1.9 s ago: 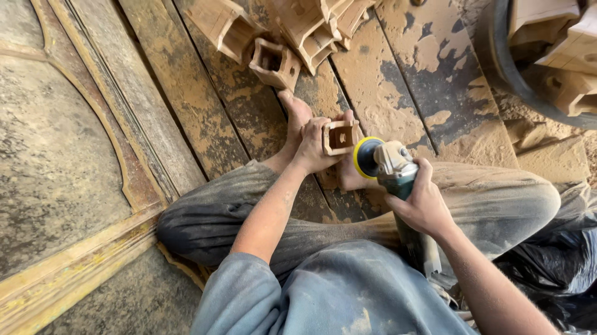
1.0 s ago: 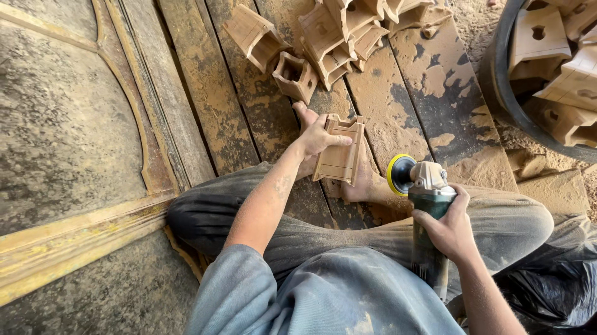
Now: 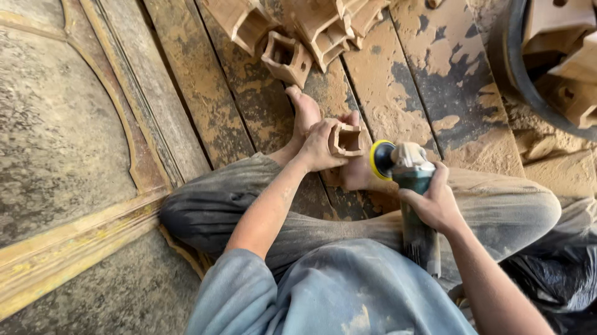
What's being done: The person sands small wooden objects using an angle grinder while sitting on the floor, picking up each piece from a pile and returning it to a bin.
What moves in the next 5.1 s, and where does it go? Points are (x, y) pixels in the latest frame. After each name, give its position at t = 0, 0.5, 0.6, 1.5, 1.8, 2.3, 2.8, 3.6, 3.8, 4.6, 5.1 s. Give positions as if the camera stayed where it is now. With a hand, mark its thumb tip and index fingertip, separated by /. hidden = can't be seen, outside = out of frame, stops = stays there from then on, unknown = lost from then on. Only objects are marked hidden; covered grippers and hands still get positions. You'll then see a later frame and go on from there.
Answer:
green angle grinder with yellow sanding disc: (414, 194) (408, 184) (396, 182) (413, 189) (405, 187) (428, 192) (463, 206) (396, 137) (381, 144) (407, 150) (399, 159)
hollow carved wooden block: (347, 140) (346, 151) (340, 151) (349, 150) (347, 150) (344, 142) (362, 110) (374, 113) stops
left hand: (347, 162)/(342, 124) (345, 167)/(346, 133) (347, 169)/(349, 135) (350, 165)/(347, 139) (350, 165)/(350, 138) (351, 157)/(348, 129) (373, 129)/(396, 92) (386, 124)/(381, 135) (401, 114)/(380, 126) (440, 130)/(406, 135) (427, 140)/(404, 145)
right hand: (399, 193)/(429, 166) (391, 184)/(420, 150) (381, 186)/(408, 151) (394, 190)/(426, 160) (388, 186)/(416, 155) (414, 187)/(453, 161) (472, 183)/(489, 191) (379, 138)/(412, 106) (365, 143)/(391, 116) (392, 138)/(418, 128) (385, 155)/(418, 138)

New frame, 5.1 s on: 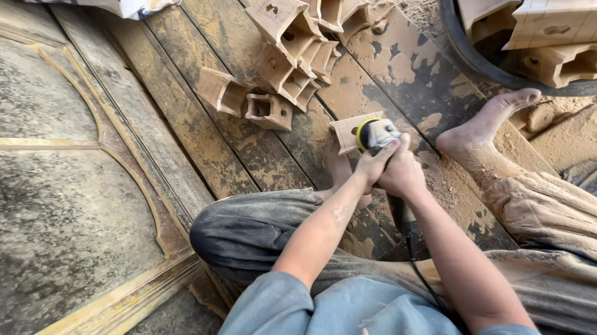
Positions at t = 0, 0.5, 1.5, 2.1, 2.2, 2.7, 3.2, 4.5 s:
green angle grinder with yellow sanding disc: (389, 165) (379, 168) (365, 146) (372, 169) (371, 169) (423, 155) (421, 157) (391, 147)
left hand: (404, 139)/(392, 151) (391, 140)/(378, 149) (375, 110)/(361, 127) (382, 136)/(367, 145) (381, 145)/(372, 154) (358, 154)/(350, 128) (358, 131)/(356, 108) (405, 118)/(384, 137)
right hand: (373, 164)/(401, 140) (363, 174)/(388, 143) (353, 139)/(370, 121) (356, 172)/(379, 145) (358, 178)/(380, 148) (406, 157)/(446, 125) (407, 162)/(448, 129) (375, 141)/(400, 120)

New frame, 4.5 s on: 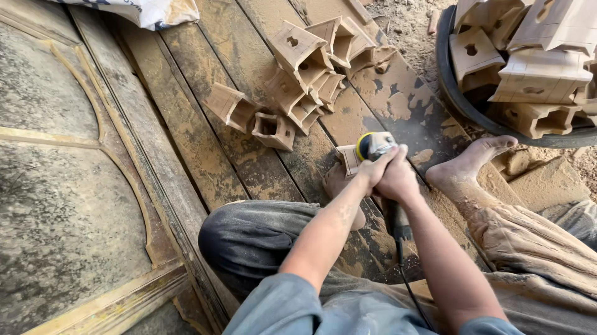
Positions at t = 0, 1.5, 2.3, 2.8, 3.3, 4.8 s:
green angle grinder with yellow sanding disc: (388, 175) (382, 185) (384, 196) (399, 194) (408, 184) (394, 169)
left hand: (404, 150)/(381, 165) (403, 156)/(379, 171) (402, 172)/(383, 182) (418, 170)/(392, 180) (429, 159)/(403, 170) (357, 153)/(346, 155)
right hand: (374, 168)/(397, 151) (369, 177)/(390, 162) (375, 186)/(394, 173) (397, 176)/(411, 170) (403, 172)/(421, 159) (384, 172)/(403, 145)

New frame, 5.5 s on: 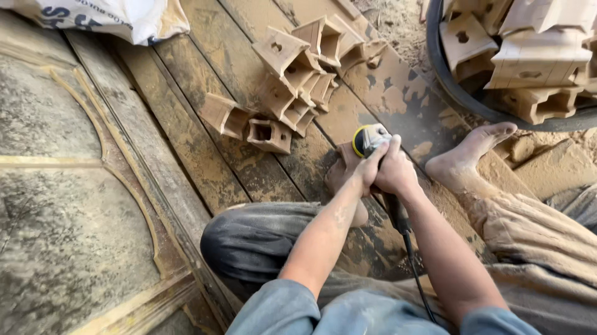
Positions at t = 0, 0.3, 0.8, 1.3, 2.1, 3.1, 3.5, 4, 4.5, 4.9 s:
green angle grinder with yellow sanding disc: (384, 169) (385, 174) (396, 181) (396, 187) (383, 168) (394, 180) (380, 192) (427, 181) stops
hollow carved wooden block: (357, 154) (357, 154) (357, 154) (357, 154) (357, 154) (357, 154) (357, 154) (367, 148) stops
left hand: (401, 138)/(389, 153) (389, 145)/(379, 156) (403, 152)/(392, 161) (410, 162)/(398, 169) (398, 139)/(383, 153) (397, 146)/(379, 153) (391, 166)/(379, 175) (358, 165)/(358, 138) (362, 149)/(367, 133) (362, 137)/(360, 130)
right hand: (372, 161)/(393, 141) (373, 162)/(390, 146) (386, 167)/(405, 154) (372, 178)/(390, 159) (368, 161)/(382, 148) (385, 166)/(402, 155) (374, 189)/(390, 166) (416, 178)/(449, 153) stops

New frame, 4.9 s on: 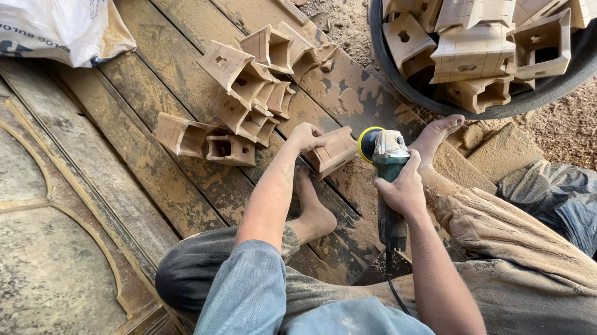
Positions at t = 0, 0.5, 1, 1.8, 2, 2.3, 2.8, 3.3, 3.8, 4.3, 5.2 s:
green angle grinder with yellow sanding disc: (392, 181) (362, 182) (346, 184) (350, 176) (333, 186) (360, 181) (361, 189) (367, 188) (368, 186) (367, 185) (413, 173)
hollow carved wooden block: (332, 152) (321, 168) (320, 168) (320, 168) (320, 168) (320, 168) (320, 168) (320, 168) (320, 168) (320, 168) (328, 158)
left hand: (327, 144)/(325, 136) (318, 167)/(311, 160) (349, 149)/(342, 168) (360, 144)/(349, 162) (336, 148)/(330, 165) (367, 153)/(353, 167) (368, 164)/(355, 175) (372, 164)/(359, 173) (381, 159)/(363, 168) (378, 161)/(361, 171) (330, 174)/(326, 146)
right hand: (379, 179)/(407, 152) (350, 184)/(365, 153) (334, 173)/(347, 152) (340, 162)/(353, 149) (325, 170)/(336, 158) (351, 161)/(363, 152) (353, 171)/(365, 162) (362, 169)/(372, 161) (361, 165)/(373, 158) (357, 174)/(372, 160) (400, 168)/(439, 145)

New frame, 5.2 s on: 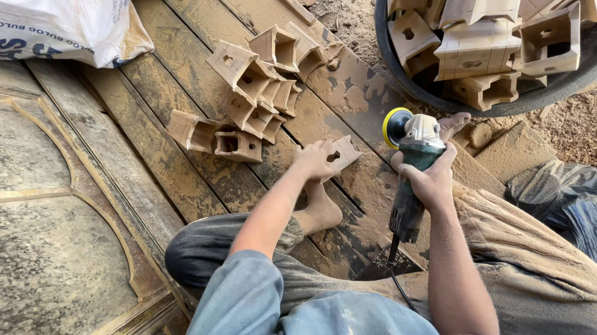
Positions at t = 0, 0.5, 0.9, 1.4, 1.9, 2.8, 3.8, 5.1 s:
green angle grinder with yellow sanding disc: (415, 169) (436, 167) (402, 173) (398, 174) (405, 173) (391, 182) (348, 169) (355, 187)
hollow carved wooden block: (336, 156) (338, 57) outside outside stops
hollow carved wooden block: (239, 70) (239, 70) (239, 70) (239, 70) (235, 65) (332, 163) (318, 163) (318, 163)
left hand: (335, 171)/(333, 143) (348, 74)/(338, 44) outside outside (248, 42)/(209, 53) (331, 184)/(332, 149) (350, 143)/(343, 160) (359, 162)/(355, 173)
right hand: (402, 164)/(443, 142) (423, 162)/(465, 141) (392, 174)/(417, 146) (387, 175)/(414, 147) (388, 170)/(425, 145) (377, 177)/(409, 150) (333, 161)/(349, 147) (341, 182)/(361, 162)

